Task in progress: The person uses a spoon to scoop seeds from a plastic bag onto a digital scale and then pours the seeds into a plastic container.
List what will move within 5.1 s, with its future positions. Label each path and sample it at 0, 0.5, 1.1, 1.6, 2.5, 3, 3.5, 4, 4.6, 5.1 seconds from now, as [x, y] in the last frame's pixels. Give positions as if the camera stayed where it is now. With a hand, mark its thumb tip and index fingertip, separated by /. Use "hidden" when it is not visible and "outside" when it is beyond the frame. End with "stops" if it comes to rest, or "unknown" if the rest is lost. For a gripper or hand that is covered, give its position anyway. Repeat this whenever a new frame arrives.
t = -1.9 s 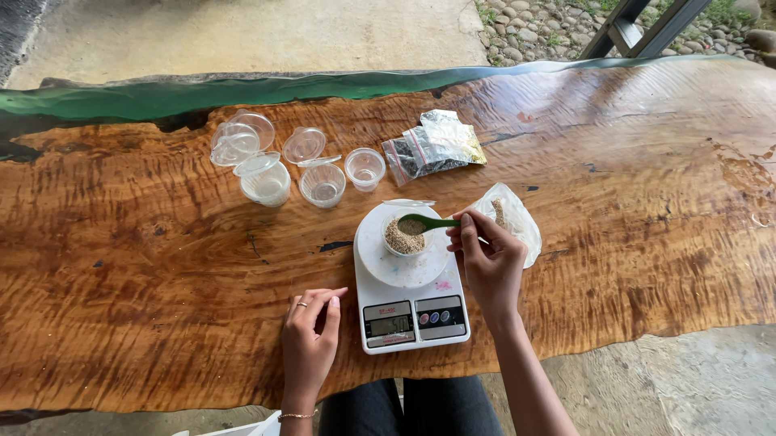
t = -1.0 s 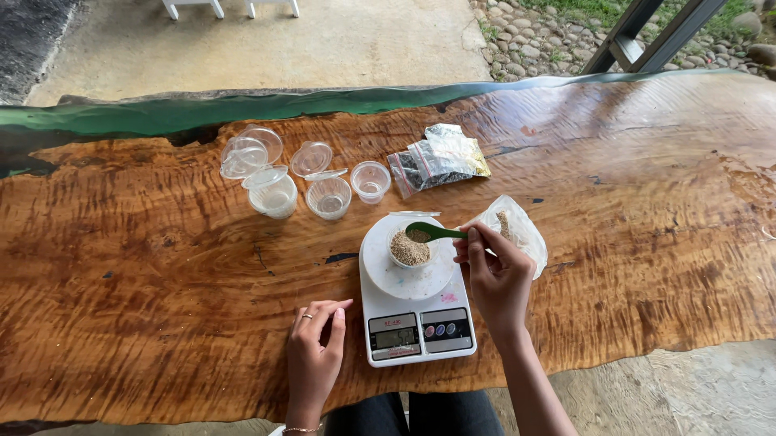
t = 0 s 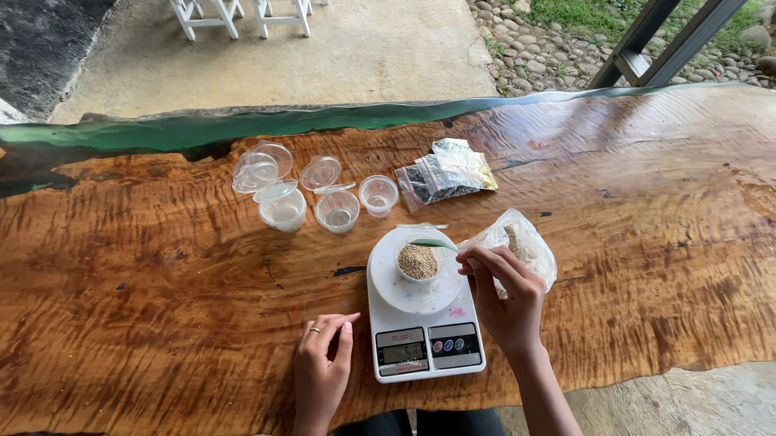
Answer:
green plastic spoon: [443, 245] [441, 250] [490, 239] [547, 245] [539, 252] [535, 273] [544, 268] [556, 264] [506, 253] [458, 253]
right hand: [474, 257]/[460, 260] [471, 263]/[459, 264] [531, 250]/[525, 241] [586, 255]/[573, 246] [568, 258]/[555, 254] [559, 268]/[546, 268] [579, 268]/[565, 266] [598, 267]/[584, 265] [547, 252]/[538, 248] [494, 251]/[483, 250]

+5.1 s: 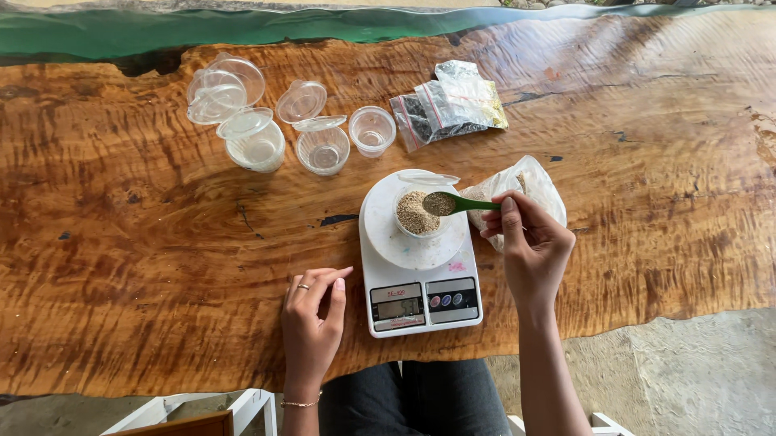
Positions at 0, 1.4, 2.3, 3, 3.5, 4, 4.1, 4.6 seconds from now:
green plastic spoon: [464, 203] [446, 211] [580, 215] [557, 214] [542, 223] [553, 220] [556, 220] [575, 216]
right hand: [507, 203]/[493, 201] [493, 218]/[474, 226] [621, 239]/[614, 229] [594, 229]/[580, 225] [575, 223]/[557, 223] [594, 224]/[577, 221] [598, 225]/[581, 222] [624, 223]/[607, 218]

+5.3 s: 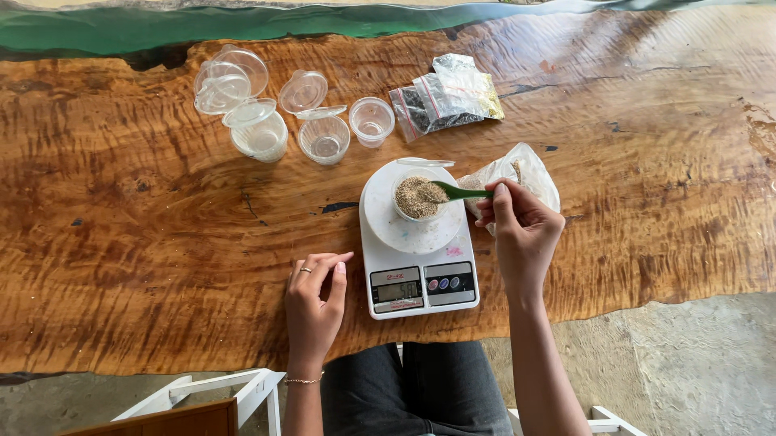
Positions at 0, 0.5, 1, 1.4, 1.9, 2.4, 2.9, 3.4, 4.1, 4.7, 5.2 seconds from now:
green plastic spoon: [462, 193] [462, 192] [451, 193] [453, 192] [459, 189] [465, 189] [467, 186] [457, 185] [453, 198] [465, 185] [567, 191]
right hand: [500, 185]/[484, 189] [498, 187]/[483, 189] [487, 187]/[472, 191] [488, 187]/[473, 190] [497, 185]/[481, 187] [504, 188]/[491, 185] [509, 187]/[495, 184] [502, 193]/[487, 196] [496, 202]/[481, 208] [503, 192]/[495, 187] [612, 207]/[602, 197]

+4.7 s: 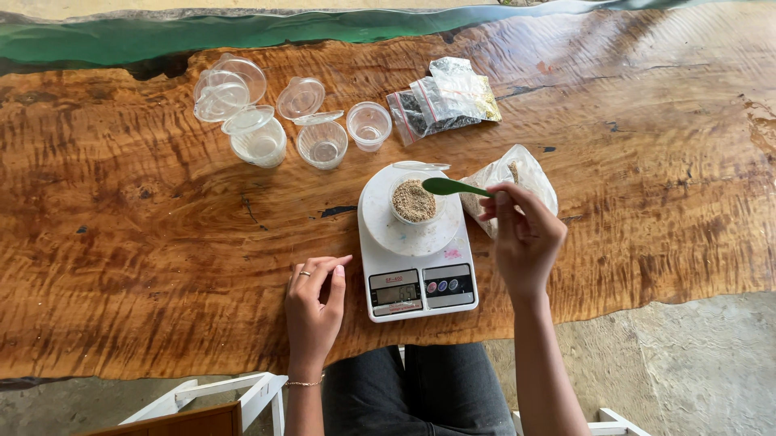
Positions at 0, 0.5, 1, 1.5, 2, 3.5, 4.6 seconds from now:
green plastic spoon: [461, 188] [563, 192] [534, 187] [534, 203] [537, 206] [506, 195] [459, 198]
right hand: [499, 194]/[491, 190] [608, 208]/[598, 198] [556, 202]/[548, 196] [567, 208]/[552, 204] [572, 207]/[556, 205] [549, 201]/[542, 195] [495, 197]/[481, 197]

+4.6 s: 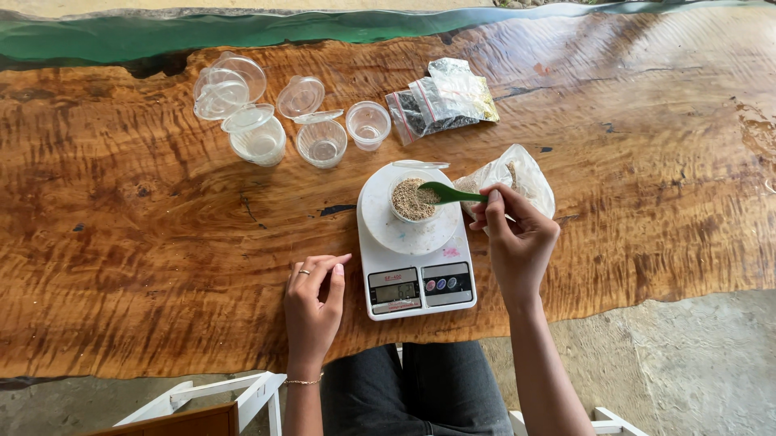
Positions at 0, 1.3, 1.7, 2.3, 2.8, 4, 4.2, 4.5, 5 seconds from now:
green plastic spoon: [457, 195] [450, 187] [449, 187] [455, 188] [556, 187] [538, 202] [547, 200] [548, 197] [465, 186]
right hand: [493, 194]/[479, 194] [488, 198]/[478, 196] [487, 200]/[476, 198] [498, 199]/[485, 200] [602, 201]/[586, 196] [574, 203]/[560, 201] [587, 203]/[575, 200] [590, 196]/[577, 195] [507, 177]/[494, 180]

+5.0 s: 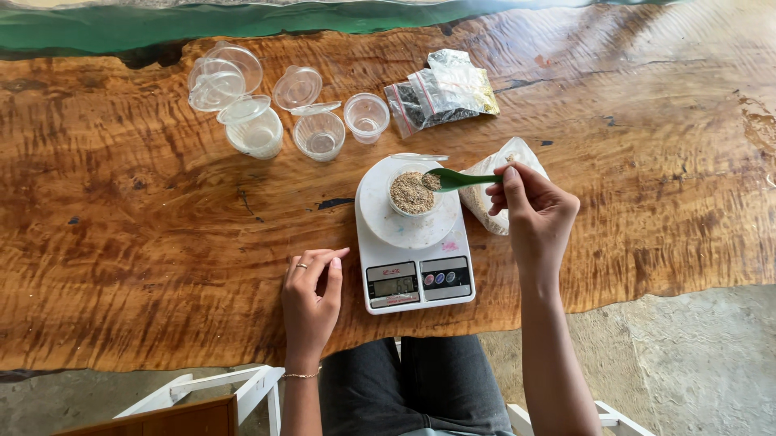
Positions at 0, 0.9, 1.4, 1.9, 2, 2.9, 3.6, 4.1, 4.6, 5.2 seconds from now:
green plastic spoon: [466, 179] [459, 178] [460, 178] [467, 179] [468, 178] [460, 175] [451, 175] [450, 177] [545, 179] [530, 195]
right hand: [508, 170]/[494, 173] [498, 172]/[484, 173] [497, 173]/[483, 172] [510, 169]/[497, 170] [511, 168]/[496, 170] [498, 174]/[488, 171] [492, 179]/[477, 186] [494, 182]/[481, 187] [589, 199]/[585, 189] [558, 203]/[547, 198]

